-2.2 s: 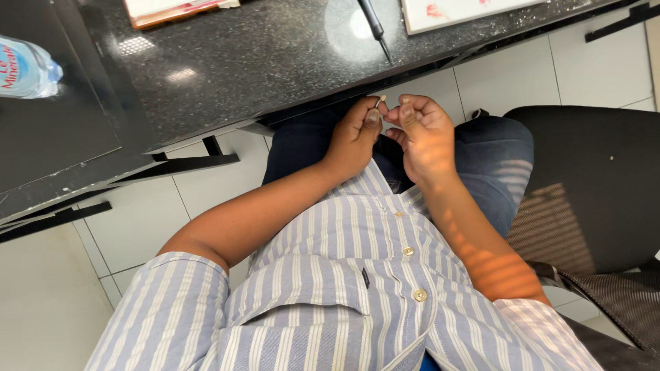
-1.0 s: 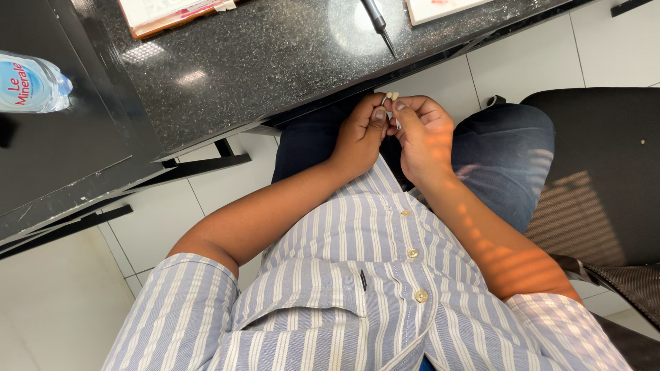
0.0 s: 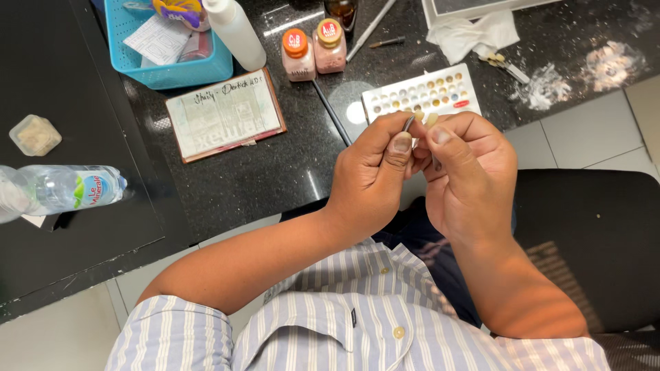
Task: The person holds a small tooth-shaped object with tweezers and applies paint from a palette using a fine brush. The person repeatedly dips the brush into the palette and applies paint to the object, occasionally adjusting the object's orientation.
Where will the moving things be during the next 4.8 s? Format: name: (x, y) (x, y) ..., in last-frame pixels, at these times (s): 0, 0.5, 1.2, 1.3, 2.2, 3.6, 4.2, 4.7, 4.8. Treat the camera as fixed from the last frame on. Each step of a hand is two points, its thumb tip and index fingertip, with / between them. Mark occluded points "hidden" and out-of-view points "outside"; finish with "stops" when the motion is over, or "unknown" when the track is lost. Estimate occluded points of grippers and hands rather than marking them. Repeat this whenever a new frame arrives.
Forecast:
small tooth crown: (419, 115) (391, 108) (394, 116) (395, 119) (398, 127) (432, 211) (400, 139) (389, 137) (390, 138)
metal locking tweezers: (406, 128) (382, 119) (384, 126) (385, 129) (388, 136) (417, 205) (390, 151) (381, 149) (382, 149)
tooth shade guide tab: (432, 128) (404, 103) (405, 114) (405, 118) (408, 125) (452, 199) (414, 136) (401, 134) (402, 135)
left hand: (407, 137)/(419, 120) (385, 124)/(401, 117) (385, 131)/(402, 126) (386, 136)/(403, 129) (390, 145)/(404, 128) (412, 195)/(430, 181) (390, 160)/(408, 147) (383, 156)/(404, 140) (383, 157)/(404, 142)
right hand: (441, 130)/(432, 144) (416, 116)/(413, 126) (416, 127)/(413, 138) (417, 130)/(414, 141) (422, 137)/(419, 148) (447, 204)/(443, 201) (423, 146)/(421, 154) (412, 145)/(415, 155) (413, 144)/(415, 156)

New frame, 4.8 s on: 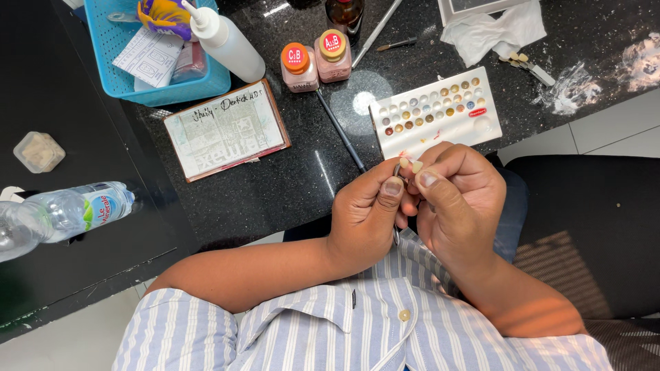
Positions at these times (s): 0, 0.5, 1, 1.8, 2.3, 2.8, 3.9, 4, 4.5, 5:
small tooth crown: (404, 162) (414, 177) (416, 171) (432, 242) (414, 258) (439, 185) (419, 185) (422, 185) (422, 189) (424, 190)
metal locking tweezers: (396, 173) (404, 185) (405, 180) (416, 240) (400, 256) (426, 193) (407, 190) (408, 190) stops
tooth shade guide tab: (418, 170) (427, 186) (461, 161) (418, 58) stops
fine dark-handled paintbrush: (341, 132) (341, 132) (341, 132) (343, 132) (408, 131) (588, 107) (506, 253) (501, 252) (498, 260) (505, 252)
left hand: (397, 184)/(419, 165) (404, 197)/(427, 178) (403, 190)/(429, 181) (405, 248)/(427, 240) (393, 262)/(416, 260) (420, 201)/(439, 202) (404, 197)/(429, 194) (406, 197)/(430, 193) stops
right hand: (429, 174)/(430, 185) (439, 187)/(438, 196) (469, 138)/(466, 146) (340, 141)/(367, 132) (393, 145)/(403, 141) (574, 98)/(571, 88) (458, 235)/(465, 206) (460, 230)/(478, 205) (461, 237)/(482, 211) (454, 217)/(479, 199)

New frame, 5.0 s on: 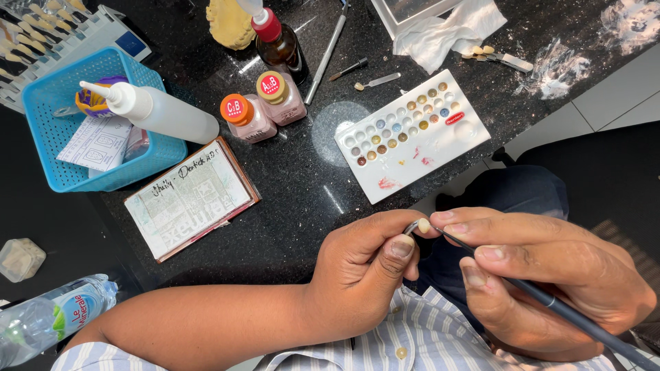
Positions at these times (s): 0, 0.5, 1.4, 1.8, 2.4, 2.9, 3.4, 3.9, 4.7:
small tooth crown: (423, 225) (429, 224) (424, 215) (428, 219) (435, 216) (437, 215) (438, 213) (438, 225) (453, 228)
metal locking tweezers: (408, 231) (413, 230) (410, 223) (414, 226) (418, 223) (420, 221) (422, 220) (424, 231) (438, 231)
fine dark-handled paintbrush: (547, 301) (555, 298) (561, 280) (566, 277) (576, 274) (574, 270) (579, 272) (638, 99) (603, 62)
left hand: (406, 240)/(432, 229) (413, 239)/(433, 223) (408, 234)/(435, 223) (410, 236)/(435, 225) (416, 232)/(439, 221) (420, 229)/(443, 219) (423, 228)/(442, 215) (420, 237)/(451, 233) (430, 234)/(456, 244)
right hand: (467, 252)/(490, 227) (491, 284)/(483, 238) (479, 263)/(488, 238) (490, 253)/(505, 229) (487, 247)/(503, 222) (497, 242)/(510, 216) (490, 249)/(506, 226) (574, 54)/(576, 55) (503, 65)/(520, 69)

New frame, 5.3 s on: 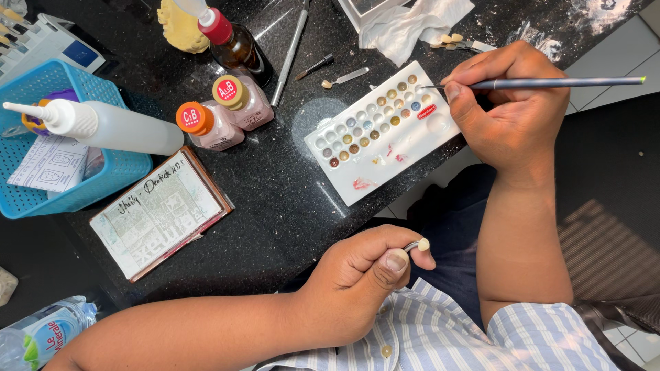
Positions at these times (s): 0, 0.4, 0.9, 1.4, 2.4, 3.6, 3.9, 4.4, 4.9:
small tooth crown: (423, 244) (423, 243) (418, 237) (379, 197) (389, 201) (392, 203) (391, 201) (393, 200) (398, 198)
metal locking tweezers: (407, 248) (408, 247) (403, 244) (368, 208) (376, 212) (379, 216) (379, 214) (382, 211) (385, 209)
fine dark-handled paintbrush: (536, 82) (536, 90) (536, 96) (522, 247) (522, 120) (516, 295) (507, 290) (502, 292) (492, 297)
left hand: (400, 254)/(427, 264) (401, 254)/(429, 265) (396, 248)/(424, 254) (362, 227)/(383, 193) (369, 228)/(397, 205) (376, 231)/(405, 213) (375, 230)/(406, 209) (378, 226)/(409, 208) (383, 223)/(411, 206)
right hand: (452, 81)/(471, 81) (450, 83)/(470, 82) (451, 80)/(472, 85) (453, 231)/(479, 209) (449, 94)/(461, 91) (455, 264)/(475, 246) (472, 276)/(475, 246) (433, 264)/(463, 239) (416, 247)/(449, 224)

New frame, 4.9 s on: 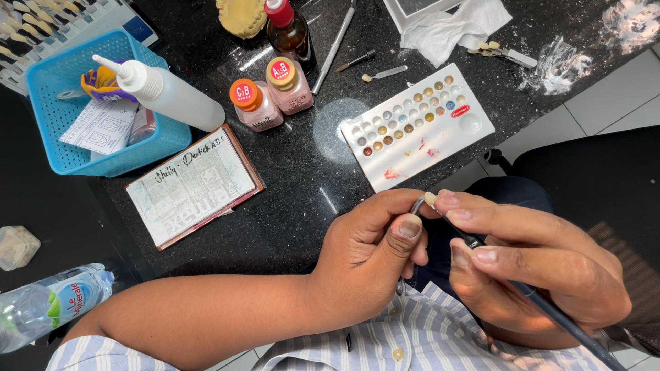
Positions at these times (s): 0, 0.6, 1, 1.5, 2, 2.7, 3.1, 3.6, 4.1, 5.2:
fine dark-handled paintbrush: (528, 293) (531, 294) (536, 292) (545, 293) (553, 297) (552, 297) (551, 296) (545, 292) (552, 292) (557, 298)
right hand: (450, 244)/(489, 221) (450, 258)/(487, 241) (455, 250)/(493, 229) (462, 254)/(502, 234) (457, 262)/(500, 234) (465, 270)/(505, 243) (465, 247)/(507, 217) (470, 258)/(506, 234) (462, 250)/(505, 225) (477, 278)/(507, 246)

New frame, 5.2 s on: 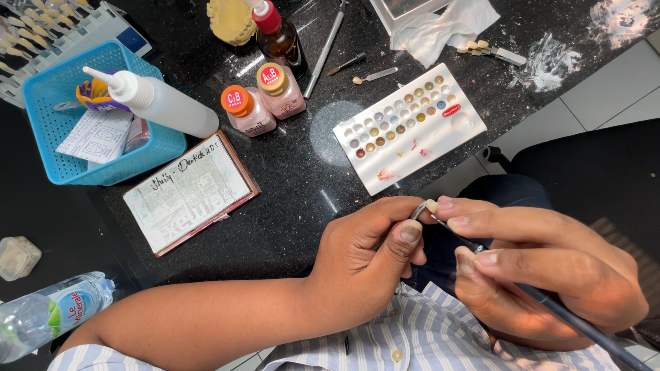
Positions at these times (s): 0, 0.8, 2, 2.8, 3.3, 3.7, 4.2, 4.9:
fine dark-handled paintbrush: (543, 300) (551, 296) (539, 303) (543, 301) (548, 296) (527, 293) stops
right hand: (467, 282)/(493, 250) (493, 266)/(477, 224) (441, 284)/(473, 250) (453, 269)/(492, 245) (464, 282)/(487, 242) (448, 259)/(481, 237) (436, 248)/(478, 230) (478, 255)/(498, 226)

